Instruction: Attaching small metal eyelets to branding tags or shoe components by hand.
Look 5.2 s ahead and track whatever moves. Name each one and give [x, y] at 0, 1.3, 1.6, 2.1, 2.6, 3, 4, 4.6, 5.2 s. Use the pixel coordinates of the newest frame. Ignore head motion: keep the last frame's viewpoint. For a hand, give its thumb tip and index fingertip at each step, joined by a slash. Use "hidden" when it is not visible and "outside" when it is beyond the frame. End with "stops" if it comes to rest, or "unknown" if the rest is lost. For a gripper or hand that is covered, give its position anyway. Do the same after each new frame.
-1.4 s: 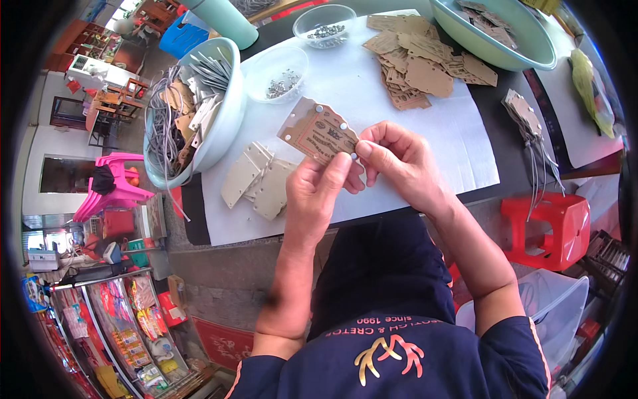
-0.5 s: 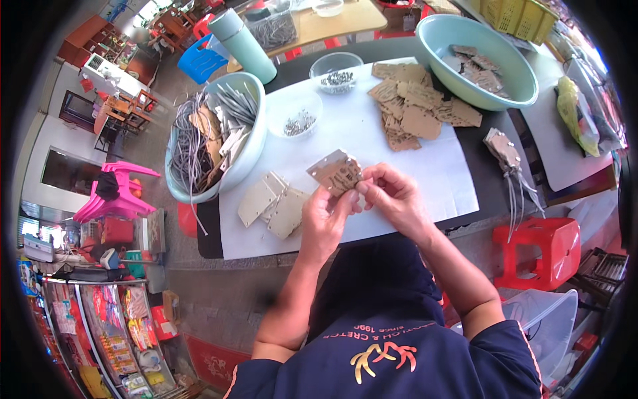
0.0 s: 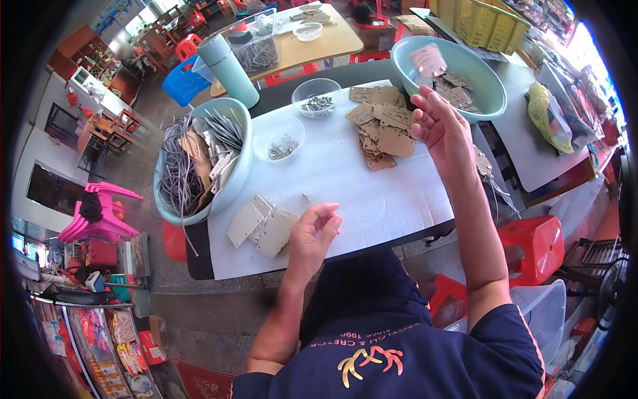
brown printed tag: hidden [400, 121] [378, 179] [306, 273] [291, 285] [280, 256] [311, 227] [327, 226] [331, 211]
grey backing piece with holes: [248, 219] [248, 219] [248, 219] [248, 219] [243, 229] [280, 213] [305, 224] [320, 219] [314, 211]
left hand: [339, 220]/[337, 209] [345, 226]/[347, 219] [353, 227]/[346, 210] [309, 281]/[312, 268] [289, 291]/[293, 279] [274, 259]/[277, 251] [291, 222]/[290, 202] [306, 220]/[315, 211] [318, 225]/[323, 210]
right hand: [433, 98]/[419, 90] [402, 132]/[403, 110] [384, 170]/[384, 168] [302, 259]/[304, 258] [260, 232]/[247, 218] [286, 211]/[285, 202] [324, 231]/[315, 219] [339, 214]/[339, 202] [355, 202]/[353, 203]

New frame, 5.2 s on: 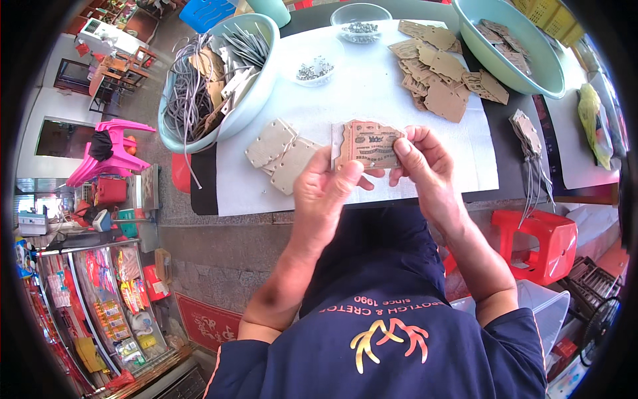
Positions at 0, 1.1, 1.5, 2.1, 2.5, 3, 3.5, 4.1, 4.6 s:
brown printed tag: [371, 146] [375, 169] [380, 166] [385, 174] [383, 173] [382, 174] [381, 176] [382, 169] [390, 163]
grey backing piece with holes: [349, 143] [363, 155] [366, 152] [368, 160] [376, 164] [392, 186] [362, 165] [357, 159] [361, 155]
left hand: [354, 161]/[360, 143] [370, 165]/[376, 165] [370, 163]/[377, 158] [364, 166]/[365, 151] [360, 175]/[356, 149] [386, 202]/[396, 191] [364, 172]/[366, 162] [361, 165]/[363, 157] [330, 150]/[357, 152]
right hand: [402, 141]/[397, 141] [397, 157]/[383, 138] [401, 156]/[385, 141] [397, 168]/[389, 143] [389, 181]/[394, 160] [414, 170]/[406, 154] [393, 180]/[394, 169] [396, 173]/[388, 140] [407, 168]/[400, 142]

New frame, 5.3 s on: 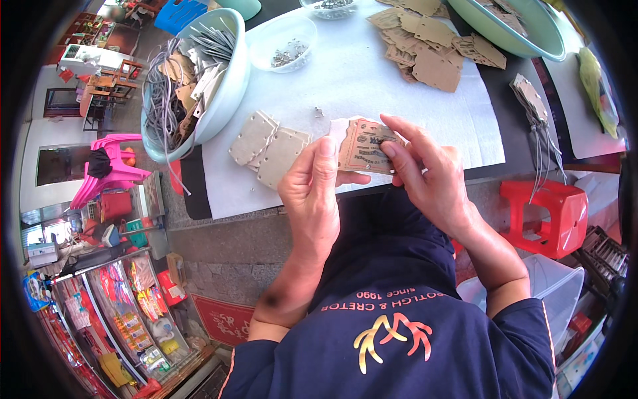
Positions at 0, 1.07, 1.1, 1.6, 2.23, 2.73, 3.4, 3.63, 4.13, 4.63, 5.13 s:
brown printed tag: [371, 147] [356, 154] [357, 154] [353, 161] [347, 177] [317, 191] [315, 189] [327, 175] [350, 161] stops
grey backing piece with holes: [343, 140] [328, 144] [329, 144] [322, 151] [321, 166] [291, 184] [285, 182] [297, 165] [322, 145] stops
left hand: [320, 144]/[346, 133] [330, 148]/[337, 132] [332, 149]/[338, 133] [326, 154]/[335, 139] [327, 173]/[331, 158] [295, 187]/[300, 175] [290, 186]/[294, 172] [303, 170]/[304, 154] [333, 153]/[335, 141] stops
right hand: [388, 152]/[386, 121] [363, 141]/[364, 124] [362, 141]/[362, 126] [356, 144]/[356, 137] [354, 163]/[352, 158] [335, 110]/[335, 105] [326, 108]/[326, 103] [372, 98]/[375, 93] [376, 94]/[372, 87] [385, 90]/[389, 89] [387, 88]/[387, 85]

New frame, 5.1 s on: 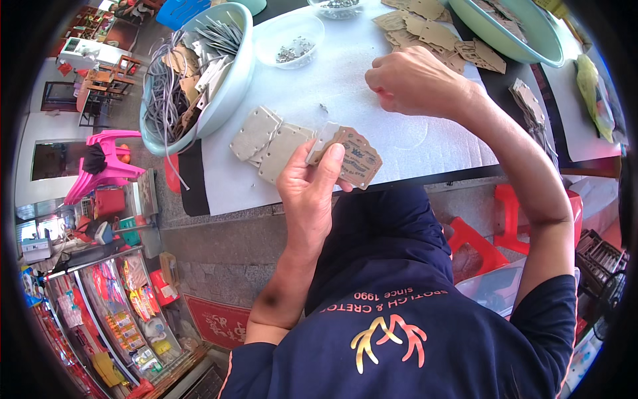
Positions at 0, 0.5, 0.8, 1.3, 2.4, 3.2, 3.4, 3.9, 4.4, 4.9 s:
brown printed tag: [352, 158] [370, 163] [373, 168] [370, 164] [365, 148] [369, 139] [369, 140] [363, 129] [361, 143] [356, 163]
grey backing piece with holes: [325, 141] [346, 140] [349, 144] [349, 140] [346, 130] [348, 118] [347, 117] [341, 110] [339, 126] [340, 154]
small metal eyelet: hidden [367, 128] [371, 133] [369, 130] [368, 124] [369, 112] [367, 111] [368, 106] [359, 117] hidden
left hand: [337, 147]/[339, 135] [355, 151]/[353, 136] [358, 154]/[356, 139] [356, 151]/[356, 135] [355, 137]/[355, 127] [363, 128]/[357, 119] [360, 120]/[354, 112] [348, 106]/[340, 98] [350, 131]/[347, 116] [355, 158]/[354, 151]
right hand: [390, 88]/[390, 85] [374, 128]/[372, 131] [376, 138]/[374, 135] [378, 129]/[377, 137] [374, 130]/[372, 122] [375, 114]/[370, 118] [375, 115]/[369, 116] [374, 108]/[367, 107] [368, 120]/[368, 118] [363, 123]/[362, 125]

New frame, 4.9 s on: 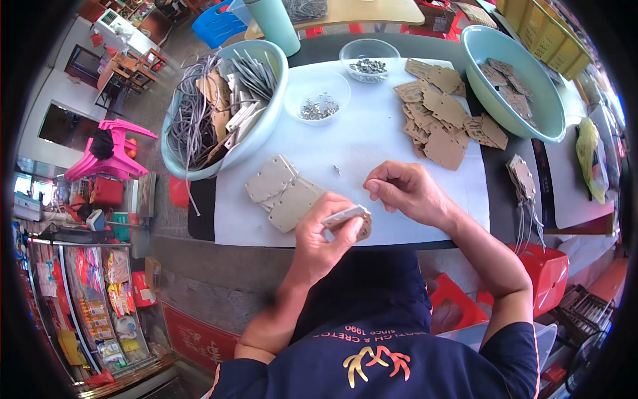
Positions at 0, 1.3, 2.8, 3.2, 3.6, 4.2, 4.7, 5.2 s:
handful of metal eyelets: hidden [359, 67] [360, 162] [355, 163] [354, 164] [359, 162] stops
right hand: [370, 191]/[368, 191] [378, 71]/[369, 69] [377, 158]/[367, 155] [369, 163]/[365, 157] [352, 168]/[353, 163] [359, 169]/[354, 167] [389, 148]/[380, 142] [359, 169]/[359, 162]

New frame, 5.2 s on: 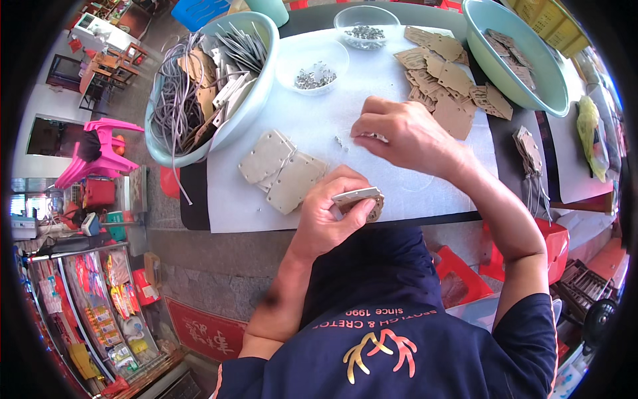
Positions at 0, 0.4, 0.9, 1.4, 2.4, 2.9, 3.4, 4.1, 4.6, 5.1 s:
grey backing piece with holes: [356, 196] [357, 195] [352, 194] [351, 195] [348, 196] [349, 197] [349, 196] [348, 188] stops
small metal eyelet: hidden hidden hidden hidden [439, 163] [422, 150] [414, 148] hidden hidden hidden
right hand: [365, 141]/[364, 133] [359, 148]/[367, 145] [415, 166]/[414, 159] [440, 166]/[441, 162] [446, 149]/[426, 130] [432, 144]/[415, 123] [424, 147]/[414, 128] [416, 163]/[412, 154] [426, 141]/[419, 136] [416, 161]/[416, 153]

